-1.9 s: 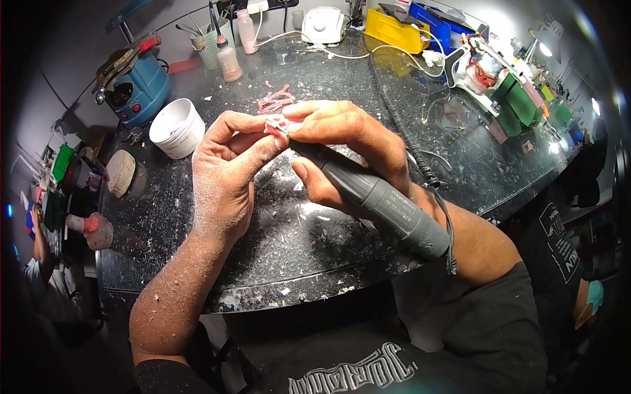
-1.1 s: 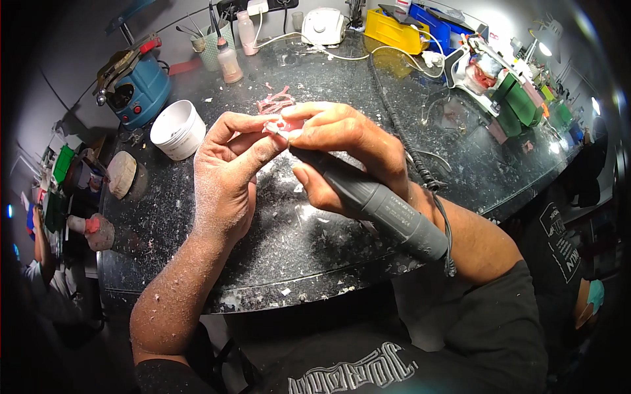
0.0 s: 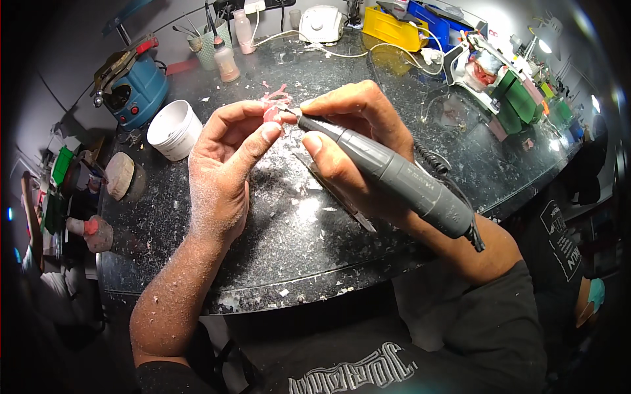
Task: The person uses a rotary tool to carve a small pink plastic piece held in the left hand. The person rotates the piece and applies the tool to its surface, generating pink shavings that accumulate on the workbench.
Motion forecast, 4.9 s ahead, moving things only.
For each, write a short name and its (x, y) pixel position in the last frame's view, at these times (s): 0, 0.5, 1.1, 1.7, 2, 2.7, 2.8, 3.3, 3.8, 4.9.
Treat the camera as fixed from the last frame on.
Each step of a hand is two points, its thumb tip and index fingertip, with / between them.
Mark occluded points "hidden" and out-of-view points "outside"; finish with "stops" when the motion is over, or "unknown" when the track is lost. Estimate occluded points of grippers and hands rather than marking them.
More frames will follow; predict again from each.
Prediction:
gray rotary tool: (385, 167) (382, 175) (377, 173) (377, 173) (377, 170) (373, 178) (373, 178) (378, 179) (373, 169) (395, 142)
left hand: (272, 132)/(268, 102) (275, 133)/(269, 102) (276, 138)/(269, 104) (279, 137)/(273, 108) (279, 137)/(274, 108) (273, 135)/(273, 115) (272, 133)/(274, 114) (267, 133)/(276, 113) (285, 142)/(273, 101) (266, 130)/(249, 101)
right hand: (304, 150)/(311, 109) (305, 153)/(305, 115) (299, 158)/(303, 122) (301, 150)/(300, 117) (301, 148)/(301, 113) (299, 155)/(301, 123) (299, 155)/(302, 122) (303, 154)/(303, 121) (302, 133)/(299, 93) (309, 126)/(310, 108)

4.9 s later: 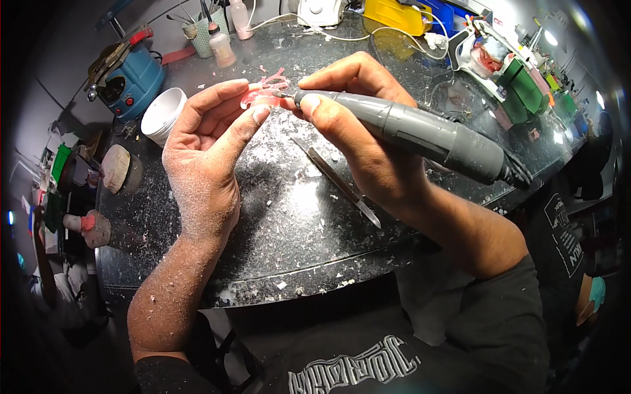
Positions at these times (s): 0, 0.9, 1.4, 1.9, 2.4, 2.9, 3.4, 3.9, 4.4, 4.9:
gray rotary tool: (399, 125) (390, 133) (391, 134) (385, 140) (381, 146) (378, 154) (372, 162) (371, 166) (372, 169) (387, 140)
small pink plastic dental piece: (261, 99) (261, 104) (262, 105) (260, 107) (259, 108) (257, 109) (260, 113) (260, 112) (263, 109) (258, 104)
right hand: (304, 107)/(305, 88) (297, 119)/(295, 92) (297, 115)/(298, 92) (290, 124)/(291, 98) (285, 132)/(282, 102) (285, 140)/(280, 107) (282, 144)/(283, 102) (285, 144)/(287, 101) (286, 147)/(283, 106) (287, 115)/(302, 69)

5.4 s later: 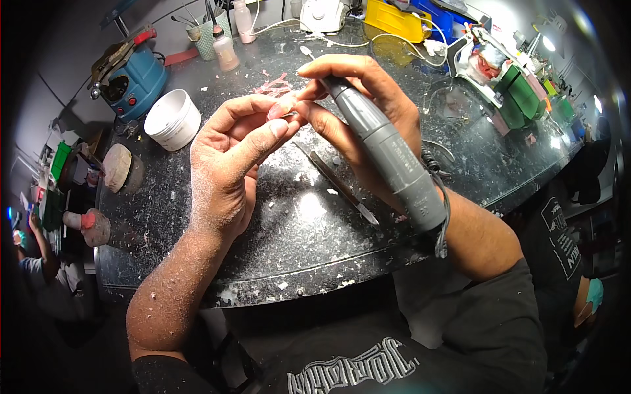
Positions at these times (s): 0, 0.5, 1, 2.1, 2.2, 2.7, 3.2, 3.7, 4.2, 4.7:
gray rotary tool: (383, 143) (386, 150) (374, 161) (391, 139) (392, 139) (384, 153) (380, 157) (393, 135) (392, 140) (383, 149)
small pink plastic dental piece: (282, 108) (276, 101) (275, 104) (279, 105) (277, 106) (270, 109) (268, 113) (271, 110) stops
left hand: (275, 125)/(270, 104) (265, 117)/(261, 111) (263, 118)/(259, 118) (265, 119)/(260, 104) (264, 116)/(260, 100) (266, 115)/(265, 88) (268, 118)/(264, 82) (266, 115)/(269, 84) (271, 119)/(268, 88) (271, 121)/(264, 97)
right hand: (304, 115)/(306, 71) (306, 122)/(307, 84) (298, 134)/(300, 97) (307, 107)/(323, 64) (306, 111)/(318, 68) (298, 133)/(305, 88) (297, 140)/(297, 103) (312, 123)/(304, 95) (307, 124)/(302, 96) (300, 134)/(295, 101)

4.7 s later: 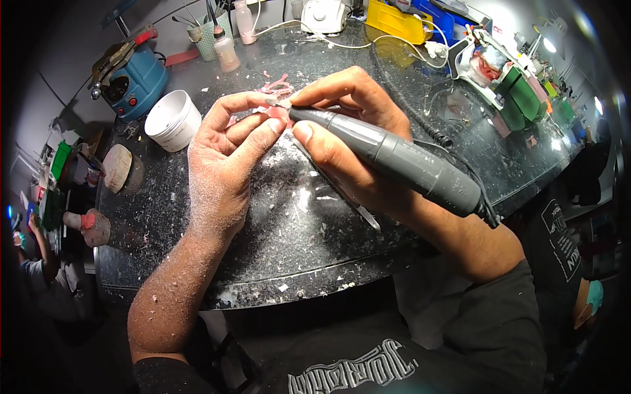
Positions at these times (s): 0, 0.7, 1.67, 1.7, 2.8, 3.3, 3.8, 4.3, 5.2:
gray rotary tool: (385, 152) (384, 135) (390, 125) (390, 126) (374, 161) (363, 179) (365, 177) (374, 158) (397, 140)
small pink plastic dental piece: (276, 113) (277, 103) (283, 111) (283, 110) (276, 109) (272, 103) (271, 104) (282, 100) (282, 114)
left hand: (272, 123)/(265, 98) (260, 110)/(271, 100) (273, 122)/(273, 96) (272, 122)/(272, 97) (257, 113)/(260, 111) (260, 122)/(254, 119) (260, 121)/(250, 118) (293, 137)/(278, 127) (270, 113)/(280, 103)
right hand: (301, 136)/(296, 103) (306, 107)/(309, 70) (309, 105)/(309, 74) (309, 105)/(309, 74) (302, 135)/(299, 103) (293, 158)/(283, 122) (289, 161)/(282, 126) (294, 128)/(299, 77) (318, 112)/(317, 87)

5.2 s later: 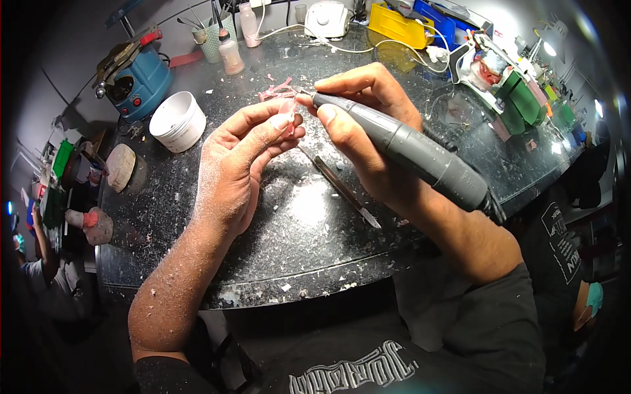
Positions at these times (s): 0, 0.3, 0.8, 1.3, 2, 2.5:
gray rotary tool: (399, 143) (402, 141) (400, 140) (388, 155) (389, 159) (396, 156)
left hand: (275, 116)/(285, 106) (278, 119)/(287, 104) (281, 123)/(282, 104) (276, 119)/(283, 109) (271, 118)/(281, 110) (275, 118)/(275, 92)
right hand: (323, 115)/(322, 90) (323, 116)/(319, 95) (319, 117)/(315, 102) (313, 128)/(307, 100) (307, 137)/(306, 102) (316, 129)/(318, 96)

